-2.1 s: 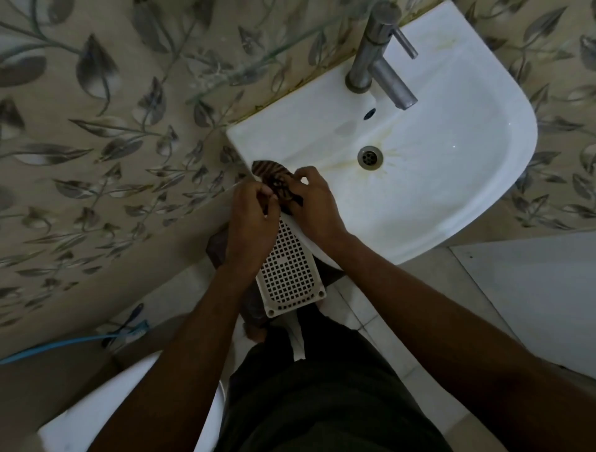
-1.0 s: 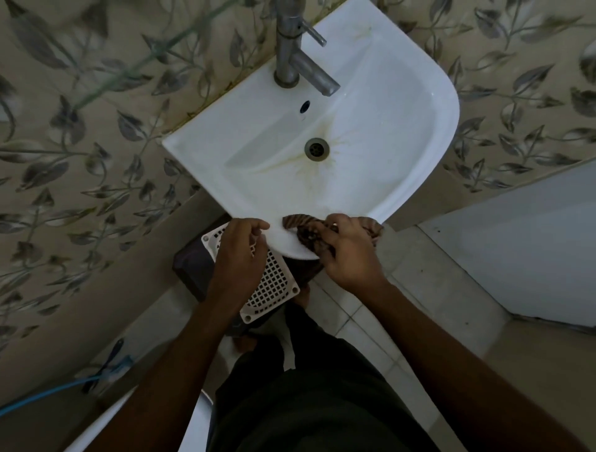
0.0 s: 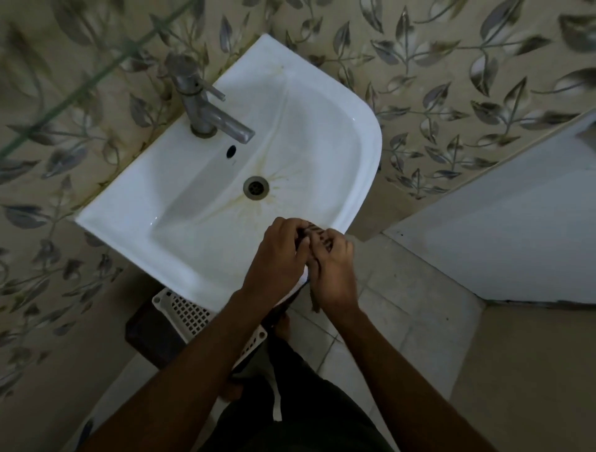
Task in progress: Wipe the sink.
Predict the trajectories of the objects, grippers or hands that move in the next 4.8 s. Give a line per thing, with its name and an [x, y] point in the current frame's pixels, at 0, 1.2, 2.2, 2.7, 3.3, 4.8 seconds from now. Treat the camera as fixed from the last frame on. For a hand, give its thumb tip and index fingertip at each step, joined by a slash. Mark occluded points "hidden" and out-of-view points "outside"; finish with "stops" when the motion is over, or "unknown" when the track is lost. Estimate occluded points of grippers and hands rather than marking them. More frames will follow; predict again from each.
brown striped rag: [317, 238] [334, 94] [228, 95] [224, 105] [233, 108] [267, 140]
left hand: [306, 237]/[305, 230] [323, 128]/[313, 103] [261, 153]/[252, 133] [235, 170]/[235, 156] [221, 170]/[217, 147] [247, 169]/[246, 158]
right hand: [313, 255]/[312, 237] [337, 114]/[339, 90] [240, 106]/[230, 84] [224, 121]/[217, 106] [237, 114]/[236, 98] [268, 136]/[270, 137]

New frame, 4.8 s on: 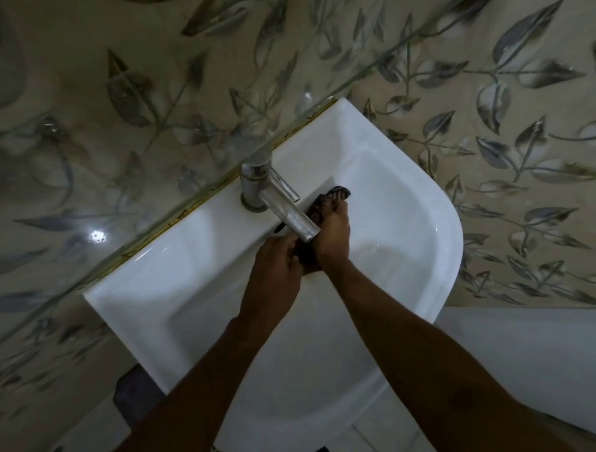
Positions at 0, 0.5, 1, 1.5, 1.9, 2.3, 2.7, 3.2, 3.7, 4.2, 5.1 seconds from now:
brown striped rag: [322, 210] [285, 229] [288, 206] [224, 243] [243, 233] [179, 303] [160, 316] [230, 311] [249, 303] [259, 286] [324, 238]
left hand: [298, 255]/[299, 239] [252, 276]/[257, 255] [229, 285]/[237, 266] [193, 292]/[203, 273] [183, 318]/[192, 298] [152, 340]/[158, 320] [134, 361]/[142, 347] [179, 358]/[189, 345] [239, 326]/[241, 311] [257, 316]/[259, 300] [273, 306]/[276, 287]
right hand: [325, 207]/[325, 206] [292, 224]/[288, 228] [277, 213]/[292, 205] [224, 263]/[224, 242] [252, 252]/[248, 236] [185, 315]/[184, 295] [166, 332]/[161, 316] [219, 325]/[224, 310] [239, 327]/[239, 307] [262, 310]/[255, 293] [317, 252]/[317, 231]

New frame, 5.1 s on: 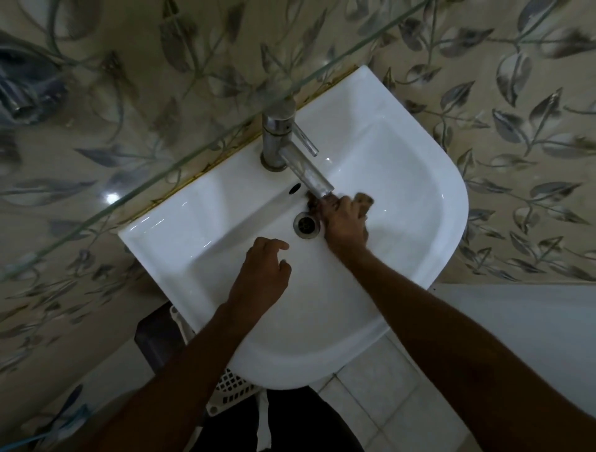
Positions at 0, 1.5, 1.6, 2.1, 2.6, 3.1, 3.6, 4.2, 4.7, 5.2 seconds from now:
brown striped rag: [333, 205] [333, 260] [329, 274] [298, 326] [285, 318] [265, 260] [250, 288] [241, 309] [156, 234] [175, 217]
left hand: [283, 260]/[287, 244] [314, 276]/[319, 265] [312, 277]/[316, 267] [284, 283]/[294, 275] [269, 297]/[276, 286] [242, 300]/[250, 287] [209, 297]/[217, 283] [158, 296]/[165, 284] [121, 274]/[121, 249] [119, 281]/[123, 264]
right hand: [326, 218]/[327, 199] [312, 289]/[312, 275] [314, 287]/[319, 279] [302, 323]/[295, 316] [279, 324]/[276, 318] [269, 276]/[272, 265] [251, 299]/[252, 294] [245, 317]/[248, 317] [159, 255]/[158, 231] [165, 237]/[174, 211]

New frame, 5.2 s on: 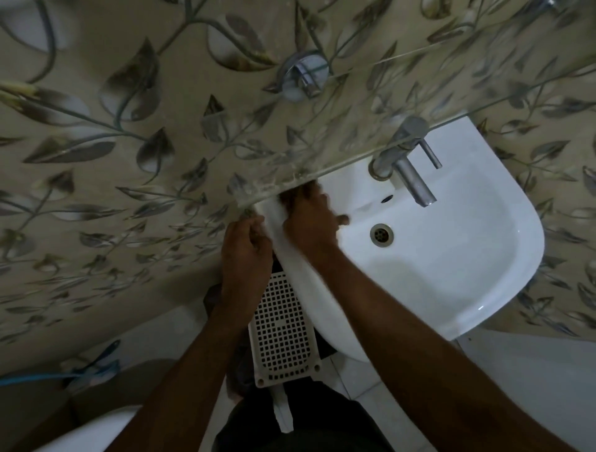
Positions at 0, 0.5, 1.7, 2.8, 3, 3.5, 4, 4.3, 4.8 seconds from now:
brown striped rag: [298, 197] [293, 198] [327, 315] [429, 312] [416, 327] [441, 311] [516, 254] [529, 254] [498, 173]
left hand: [257, 232]/[260, 221] [250, 236]/[254, 224] [296, 318]/[303, 309] [403, 336]/[400, 338] [405, 326]/[399, 331] [441, 316]/[436, 313] [479, 289]/[481, 282] [461, 272]/[468, 264] [430, 240]/[435, 230]
right hand: [289, 210]/[295, 193] [287, 214]/[291, 200] [340, 347]/[328, 314] [432, 340]/[429, 310] [416, 355]/[409, 324] [437, 329]/[439, 309] [515, 274]/[528, 252] [520, 264]/[544, 249] [496, 183]/[503, 178]

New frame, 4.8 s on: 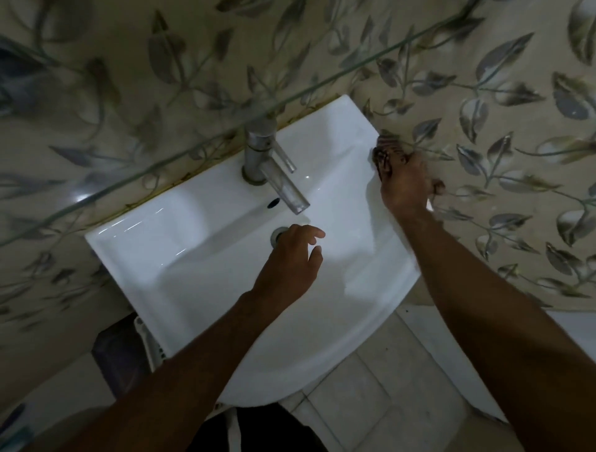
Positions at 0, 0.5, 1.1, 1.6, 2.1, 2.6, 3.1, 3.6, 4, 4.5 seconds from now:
brown striped rag: [389, 157] [318, 126] [291, 165] [217, 193] [216, 222] [225, 237] [250, 217] [293, 196] [268, 175] [305, 185]
left hand: [318, 247]/[323, 234] [266, 246]/[272, 237] [226, 258]/[235, 249] [192, 263]/[199, 251] [161, 276]/[171, 262] [169, 285]/[177, 271] [180, 282]/[189, 272] [208, 265]/[215, 256] [219, 269]/[229, 258] [255, 220]/[261, 207]
right hand: [388, 168]/[396, 161] [316, 137]/[324, 126] [281, 195]/[295, 182] [204, 175]/[227, 173] [195, 172]/[227, 166] [194, 197]/[230, 174] [239, 207]/[251, 193] [276, 206]/[322, 169] [283, 189]/[286, 163] [289, 170]/[327, 141]

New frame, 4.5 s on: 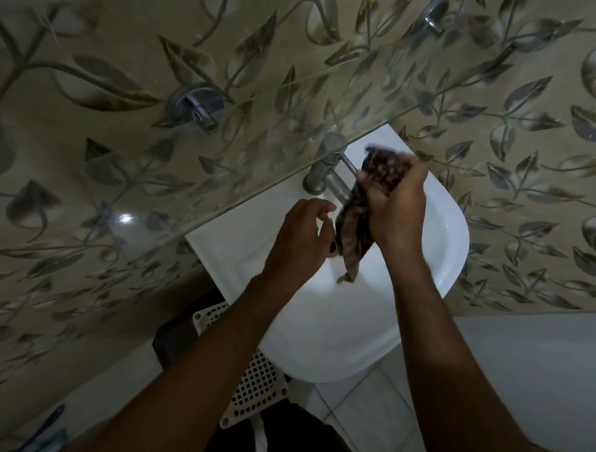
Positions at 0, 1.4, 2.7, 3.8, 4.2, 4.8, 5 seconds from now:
brown striped rag: [371, 191] [305, 232] [226, 243] [228, 269] [264, 301] [367, 331] [344, 348]
left hand: [330, 219]/[335, 208] [278, 207]/[285, 199] [195, 258]/[201, 246] [199, 285]/[202, 278] [233, 312]/[241, 304] [319, 349]/[325, 347] [315, 351]/[316, 352]
right hand: [359, 180]/[390, 157] [307, 223]/[299, 215] [212, 251]/[216, 226] [223, 280]/[226, 250] [251, 314]/[247, 287] [352, 343]/[354, 320] [322, 366]/[325, 334]

